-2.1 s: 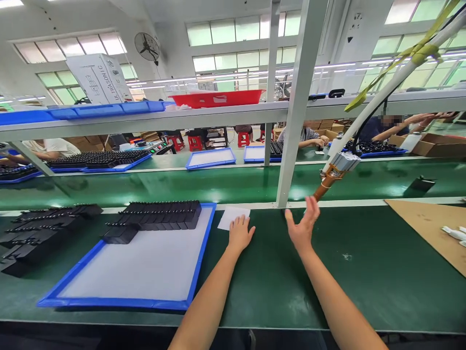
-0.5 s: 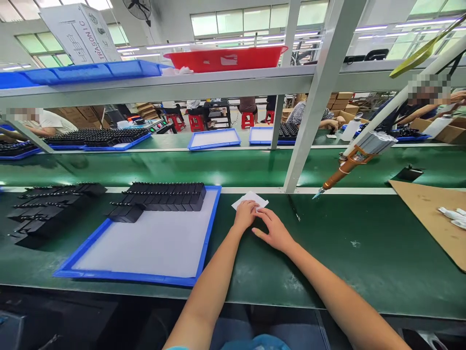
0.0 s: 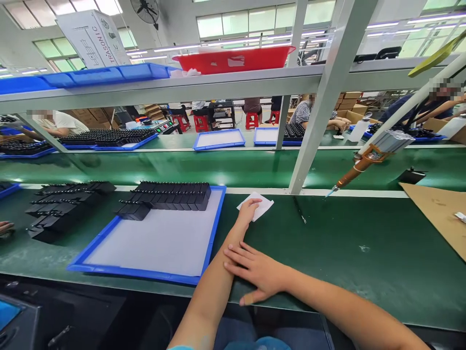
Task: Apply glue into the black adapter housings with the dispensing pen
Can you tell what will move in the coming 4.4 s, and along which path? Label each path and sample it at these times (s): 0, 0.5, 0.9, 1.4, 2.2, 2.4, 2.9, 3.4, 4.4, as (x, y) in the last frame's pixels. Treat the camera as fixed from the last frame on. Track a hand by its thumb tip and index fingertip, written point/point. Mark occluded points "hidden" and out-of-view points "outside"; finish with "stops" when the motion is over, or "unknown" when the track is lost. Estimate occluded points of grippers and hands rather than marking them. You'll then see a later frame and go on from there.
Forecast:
right hand: (243, 301)/(226, 262) (249, 256)/(239, 241) (261, 224)/(258, 213) (260, 228)/(257, 216) stops

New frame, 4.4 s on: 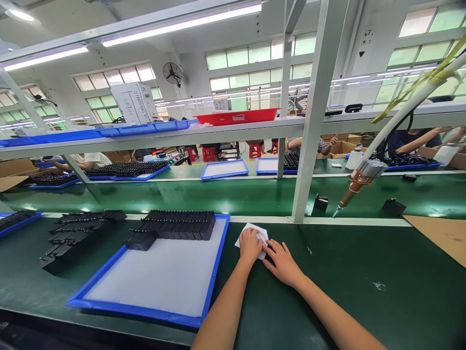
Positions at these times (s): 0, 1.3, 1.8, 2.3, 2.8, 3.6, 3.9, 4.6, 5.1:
white paper sheet: (253, 238) (251, 238) (250, 238) (244, 234) (245, 235) (240, 231) stops
black adapter housing: (321, 203) (321, 203) (321, 203) (321, 203) (260, 201) (262, 241) (269, 242) (254, 233) (243, 231)
left hand: (259, 239)/(259, 231) (256, 238)/(258, 231) (253, 237)/(254, 230) (255, 235)/(249, 226) (256, 236)/(250, 227) (273, 246)/(269, 228) (274, 248)/(268, 227) (265, 240)/(251, 220) (263, 238)/(251, 220)

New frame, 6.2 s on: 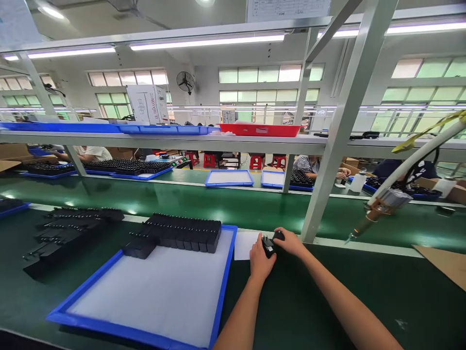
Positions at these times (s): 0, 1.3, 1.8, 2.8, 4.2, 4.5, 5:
orange glue dispensing pen: (375, 212) (375, 212) (375, 223) (374, 226) stops
black adapter housing: (267, 246) (287, 260) (298, 284) (304, 282) stops
black adapter housing: (279, 235) hidden (283, 250) stops
left hand: (273, 255)/(260, 234) (293, 277)/(284, 244) (303, 313)/(306, 271) (311, 300)/(309, 277) (314, 302)/(309, 279) (313, 296)/(308, 278) (311, 289)/(307, 277)
right hand: (276, 239)/(274, 231) (355, 241)/(364, 227) (359, 242)/(364, 231) (349, 246)/(348, 239) stops

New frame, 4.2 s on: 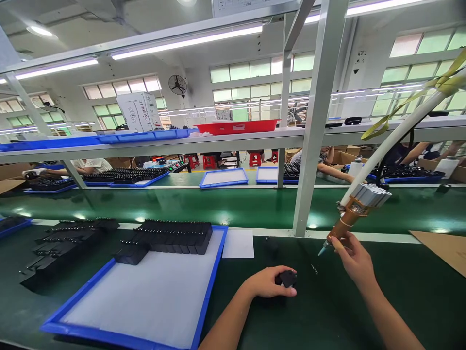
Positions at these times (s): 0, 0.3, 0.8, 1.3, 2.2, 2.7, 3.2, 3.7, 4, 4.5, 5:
left hand: (297, 297)/(296, 274) (297, 291)/(295, 273) (295, 284)/(295, 272) (296, 282)/(295, 273) (296, 284)/(296, 274) (296, 284)/(295, 274) (297, 285)/(295, 274) (297, 285)/(295, 274) (297, 285)/(295, 274) (298, 288)/(296, 274) (299, 290)/(297, 275)

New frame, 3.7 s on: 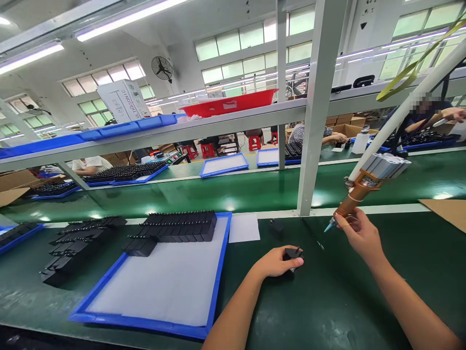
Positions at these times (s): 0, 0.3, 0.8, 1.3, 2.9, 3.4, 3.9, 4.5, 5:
orange glue dispensing pen: (356, 194) (356, 195) (356, 195) (357, 194) (356, 194) (356, 194) (359, 198) (335, 196) (329, 192)
black adapter housing: (292, 258) (292, 258) (293, 257) (294, 256) (292, 248) (294, 253) (291, 254) (282, 246) (281, 243)
left hand: (304, 262)/(301, 252) (304, 263)/(301, 252) (305, 266)/(303, 252) (306, 268)/(304, 253) (299, 256)/(294, 232) (290, 245)/(291, 234) (299, 259)/(299, 247) (291, 255)/(286, 238) (288, 252)/(281, 239)
right hand: (336, 217)/(340, 209) (336, 217)/(340, 209) (335, 217)/(340, 209) (336, 217)/(340, 209) (335, 217)/(340, 210) (334, 218)/(338, 210) (342, 215)/(345, 207) (313, 198)/(316, 196) (304, 196)/(308, 197)

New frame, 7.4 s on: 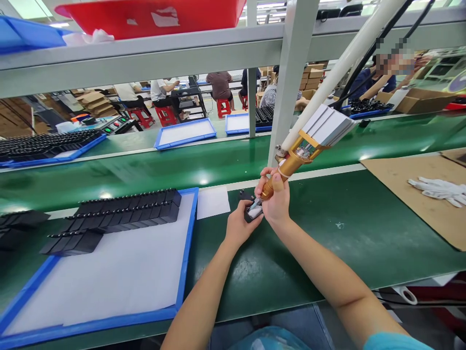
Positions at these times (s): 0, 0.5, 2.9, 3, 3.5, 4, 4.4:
black adapter housing: (253, 211) (247, 216) (227, 246) (203, 255) (136, 323) (70, 255) (81, 249)
left hand: (262, 216)/(253, 205) (251, 223)/(247, 212) (218, 229)/(221, 223) (196, 238)/(207, 230) (133, 292)/(156, 261) (114, 239)/(105, 230) (135, 203)/(124, 189)
right hand: (275, 173)/(269, 175) (297, 171)/(278, 166) unknown

